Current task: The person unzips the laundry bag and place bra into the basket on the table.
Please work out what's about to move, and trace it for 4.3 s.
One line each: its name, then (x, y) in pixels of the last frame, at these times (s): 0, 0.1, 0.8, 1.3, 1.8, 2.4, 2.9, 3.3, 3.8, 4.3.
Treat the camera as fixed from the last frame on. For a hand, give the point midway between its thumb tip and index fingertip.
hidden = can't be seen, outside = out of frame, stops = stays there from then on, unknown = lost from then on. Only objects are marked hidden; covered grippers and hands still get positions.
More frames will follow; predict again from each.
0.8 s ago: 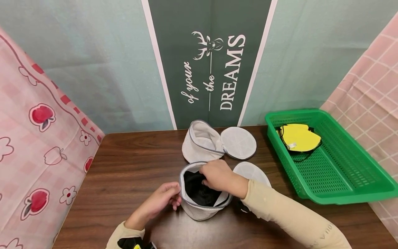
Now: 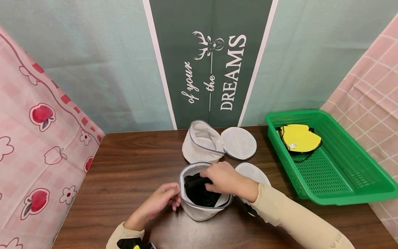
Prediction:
black bra: (201, 190) (202, 190) (203, 188) (205, 186) (208, 182) (216, 168) (233, 151) (255, 137) (293, 125) hidden
right hand: (213, 185) (213, 185) (218, 181) (223, 177) (228, 172) (239, 160) (252, 148) (274, 137) (313, 124) unknown

